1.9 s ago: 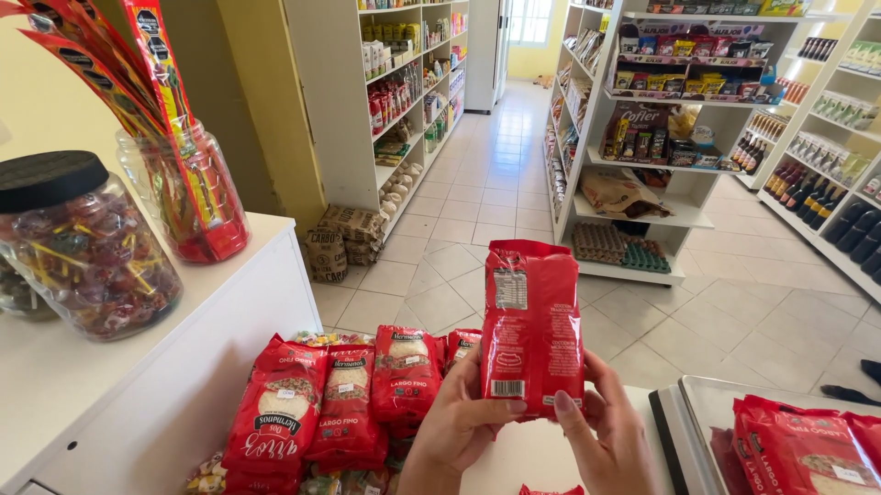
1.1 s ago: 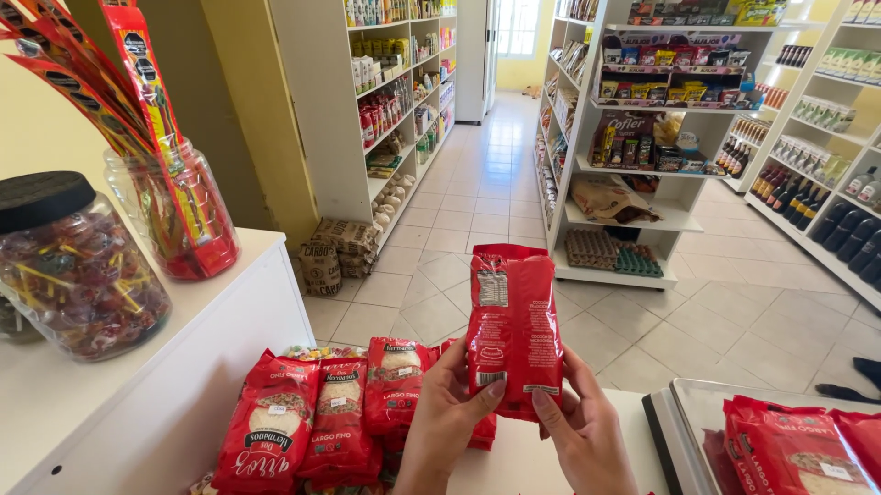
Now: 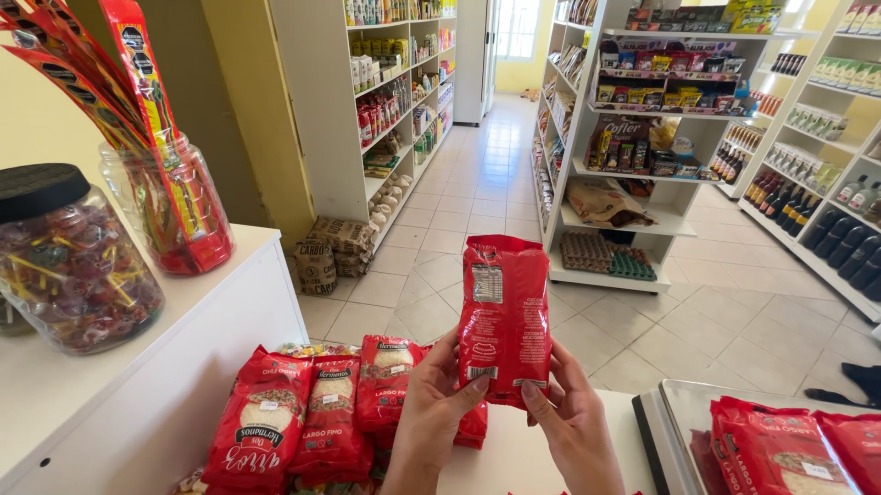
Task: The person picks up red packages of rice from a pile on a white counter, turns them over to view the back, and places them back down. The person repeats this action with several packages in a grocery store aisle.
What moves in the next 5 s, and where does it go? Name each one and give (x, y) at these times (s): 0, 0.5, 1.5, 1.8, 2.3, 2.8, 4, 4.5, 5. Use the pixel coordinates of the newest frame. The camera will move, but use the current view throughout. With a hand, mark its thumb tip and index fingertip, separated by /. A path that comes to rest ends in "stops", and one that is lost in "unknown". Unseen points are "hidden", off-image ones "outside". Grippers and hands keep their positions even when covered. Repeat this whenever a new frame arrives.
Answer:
red rice package: (504, 319) (504, 319) (503, 321) (502, 320) (500, 321) (528, 324) (434, 385) (440, 384) (458, 389)
left hand: (486, 371)/(472, 320) (484, 371)/(471, 319) (484, 373)/(471, 319) (485, 373)/(472, 319) (483, 374)/(468, 320) (514, 390)/(511, 350) (437, 381)/(410, 349) (430, 380)/(408, 352) (434, 404)/(449, 350)
right hand: (527, 383)/(540, 337) (528, 382)/(539, 337) (526, 383)/(538, 338) (525, 385)/(537, 339) (525, 384)/(537, 338) (552, 395)/(564, 338) (469, 480)/(465, 427) (485, 457)/(476, 419) (492, 453)/(485, 420)

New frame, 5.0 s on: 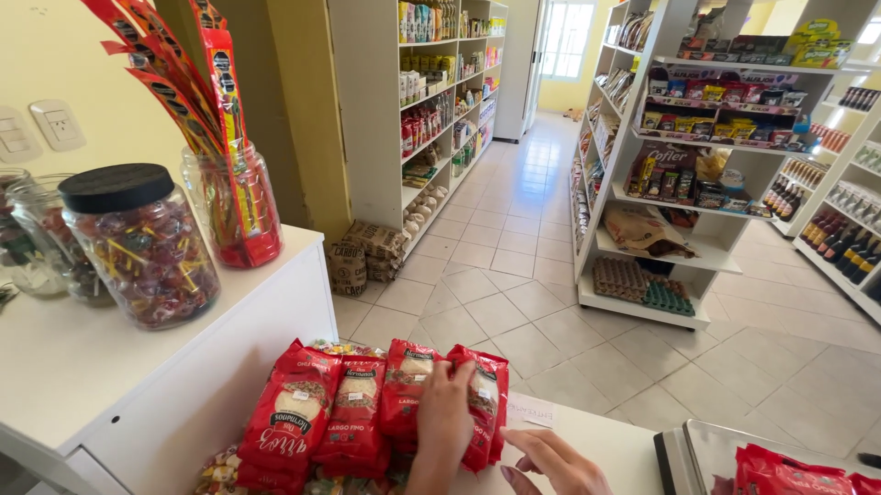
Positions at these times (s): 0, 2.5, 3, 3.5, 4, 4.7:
red rice package: (476, 401) (433, 405) stops
red rice package: hidden (527, 482) (535, 415) (527, 407) (520, 408) (519, 398)
left hand: (452, 414)/(471, 364) (518, 475)/(494, 427) (522, 469)/(489, 375) (516, 472)/(484, 377) (507, 476)/(477, 369) (504, 473)/(474, 369)
right hand: (504, 468)/(499, 435) outside/(542, 472) (536, 469)/(553, 409) (541, 455)/(560, 401) (533, 461)/(568, 384) (526, 461)/(566, 387)

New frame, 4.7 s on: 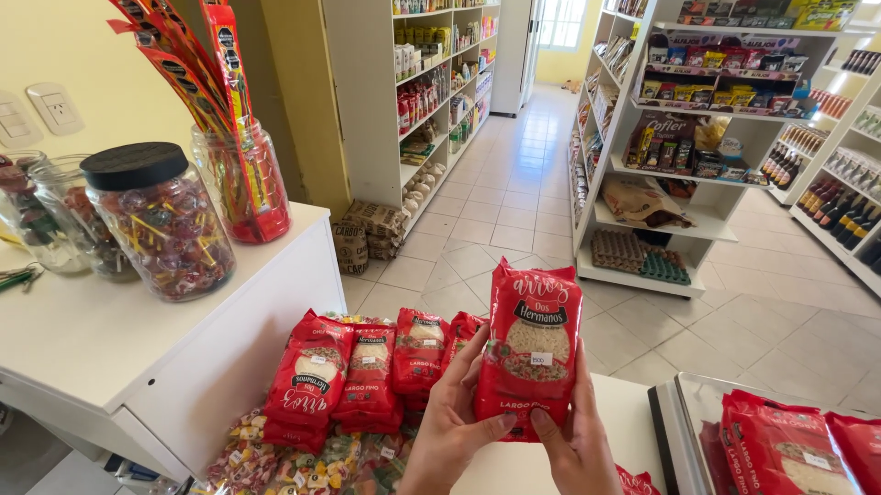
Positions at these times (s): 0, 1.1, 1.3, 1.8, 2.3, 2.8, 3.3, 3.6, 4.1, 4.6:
red rice package: (530, 349) (528, 353) (520, 364) (478, 371) (496, 380) (507, 375) (539, 377) (548, 372) (527, 359) (518, 352)
left hand: (519, 412)/(488, 324) (521, 400)/(494, 337) (493, 401)/(509, 359) (467, 366)/(478, 351) (477, 388)/(485, 371) (519, 389)/(497, 336) (529, 413)/(516, 343) (538, 420)/(534, 367) (522, 409)/(515, 356) (513, 391)/(505, 349)
right hand: (537, 406)/(573, 341) (541, 407)/(571, 361) (518, 418)/(550, 372) (500, 421)/(530, 386) (511, 409)/(499, 379) (523, 399)/(527, 383) (567, 393)/(557, 381) (578, 389)/(579, 372) (541, 403)/(560, 361) (536, 412)/(553, 355)

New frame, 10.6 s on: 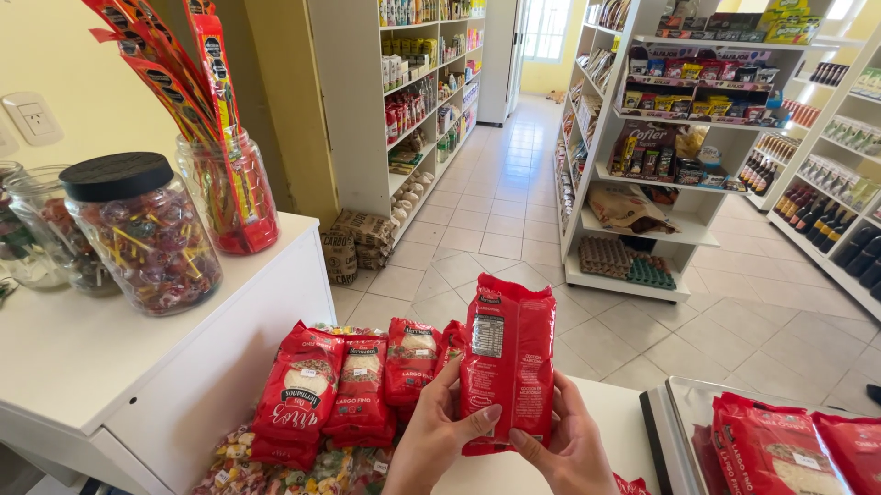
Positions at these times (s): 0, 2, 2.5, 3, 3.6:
red rice package: (508, 363) (432, 480) (423, 488) outside outside
red rice package: (630, 487) (630, 487) (630, 487) (554, 484) (495, 334)
left hand: (504, 405)/(496, 362) (488, 480)/(440, 430) (479, 480)/(445, 446) outside/(505, 451) (491, 356)/(490, 315)

